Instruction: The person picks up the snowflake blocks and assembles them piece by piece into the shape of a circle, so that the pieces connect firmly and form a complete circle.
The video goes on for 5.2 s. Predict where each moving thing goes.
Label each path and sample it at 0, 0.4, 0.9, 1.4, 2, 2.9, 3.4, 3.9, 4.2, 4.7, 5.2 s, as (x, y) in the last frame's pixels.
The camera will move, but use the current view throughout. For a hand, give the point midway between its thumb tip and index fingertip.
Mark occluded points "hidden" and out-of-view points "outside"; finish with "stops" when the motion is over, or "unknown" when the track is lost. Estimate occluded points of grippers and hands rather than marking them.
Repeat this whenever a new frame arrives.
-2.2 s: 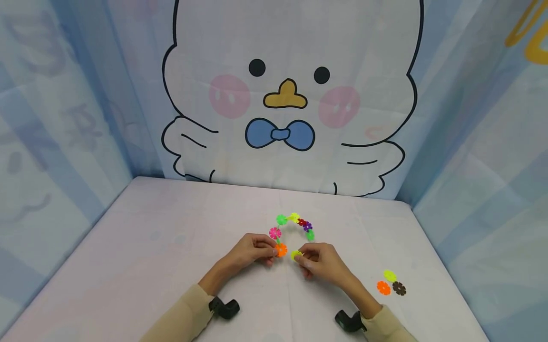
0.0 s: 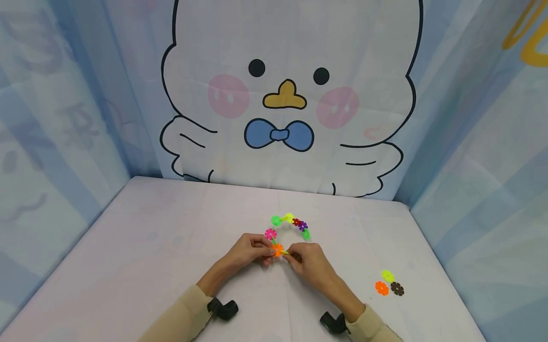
yellow snowflake block: (389, 276) (389, 276) (389, 276) (389, 276) (388, 275) (369, 267) (328, 266) (301, 262) (296, 261) stops
right hand: (286, 257) (288, 256) (326, 257) (378, 266) (388, 276) (369, 262) (329, 261) (302, 259) (297, 257) stops

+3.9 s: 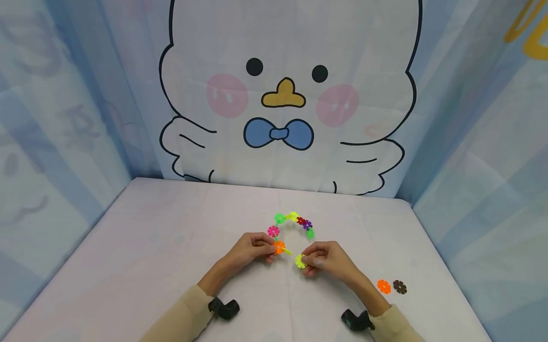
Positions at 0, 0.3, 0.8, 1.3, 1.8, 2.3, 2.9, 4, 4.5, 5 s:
multicolored snowflake block chain: (280, 219) (280, 219) (281, 220) (281, 220) (282, 220) (284, 220) (290, 212) (287, 208) stops
yellow snowflake block: (288, 252) (288, 252) (287, 253) (286, 254) (286, 257) (285, 257) (282, 245) (275, 240) stops
yellow snowflake block: (301, 261) (296, 261) (293, 260) (292, 261) (291, 264) (290, 264) (286, 251) (279, 247) stops
right hand: (303, 258) (298, 257) (296, 257) (295, 257) (294, 259) (292, 258) (290, 247) (325, 251) (381, 273) (387, 284)

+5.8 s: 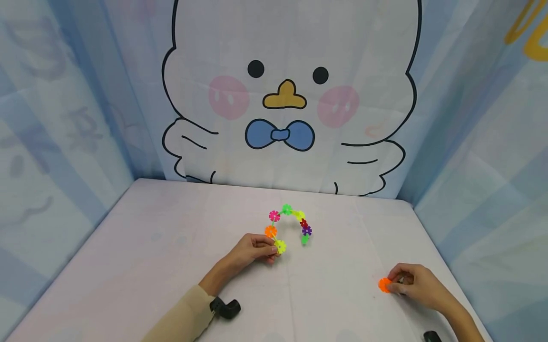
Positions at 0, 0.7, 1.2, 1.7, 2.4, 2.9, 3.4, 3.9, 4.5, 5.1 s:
orange snowflake block: (385, 285) (335, 259) (301, 253) (291, 250) (291, 249) stops
right hand: (387, 282) (338, 256) (304, 251) (295, 248) (293, 250) (293, 250) (292, 250) (290, 251) (288, 251) (320, 250)

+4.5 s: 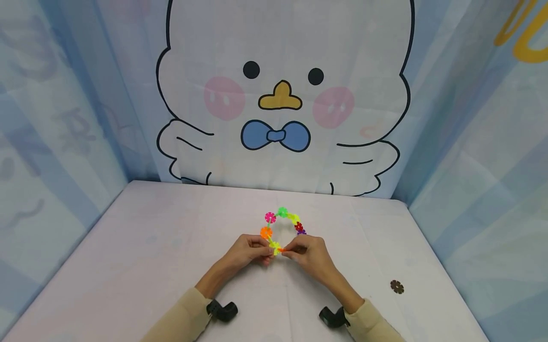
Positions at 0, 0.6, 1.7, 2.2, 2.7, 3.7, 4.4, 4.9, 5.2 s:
brown snowflake block: (397, 287) (397, 287) (396, 286) (380, 278) (341, 259) (295, 254) (292, 253) stops
right hand: (285, 252) (316, 251) (397, 287) (380, 275) (342, 258) (297, 253) (295, 251) stops

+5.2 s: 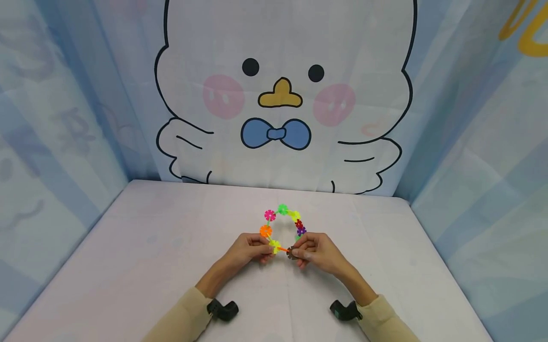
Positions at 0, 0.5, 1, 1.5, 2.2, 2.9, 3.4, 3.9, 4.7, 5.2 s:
yellow snowflake block: (270, 238) (270, 239) (269, 240) (270, 236) (265, 230) (264, 229) stops
yellow snowflake block: (275, 247) (274, 247) (274, 248) (273, 244) (268, 240) (265, 238) stops
orange snowflake block: (283, 250) (283, 250) (281, 250) (281, 247) (275, 245) (273, 244) stops
brown snowflake block: (291, 253) (290, 253) (290, 253) (289, 250) (283, 249) (282, 248) (282, 248) (282, 247) stops
right hand: (294, 251) (294, 251) (293, 251) (292, 249) (286, 249) (304, 235) (300, 239) stops

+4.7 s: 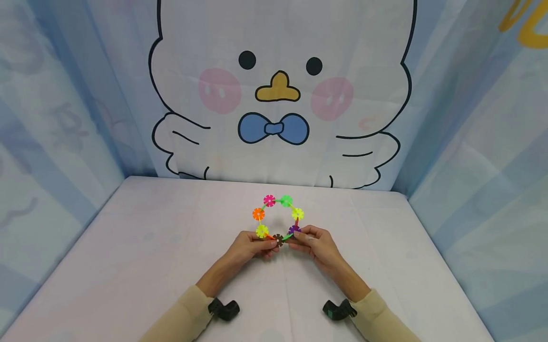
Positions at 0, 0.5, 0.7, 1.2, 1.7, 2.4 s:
multicolored snowflake block chain: (287, 200) (288, 202) (288, 203) (289, 202) (289, 203) (283, 220)
yellow snowflake block: (260, 223) (261, 223) (260, 221) (260, 221) (260, 222) (258, 238)
yellow snowflake block: (262, 232) (262, 231) (261, 230) (261, 230) (262, 231) (261, 245)
orange snowflake block: (270, 237) (269, 237) (268, 237) (268, 237) (270, 237) (268, 251)
brown snowflake block: (277, 240) (277, 240) (277, 240) (276, 239) (278, 240) (275, 254)
left hand: (279, 244) (278, 243) (278, 243) (278, 242) (278, 243) (260, 247)
right hand: (296, 234) (296, 235) (296, 236) (295, 237) (295, 237) (294, 251)

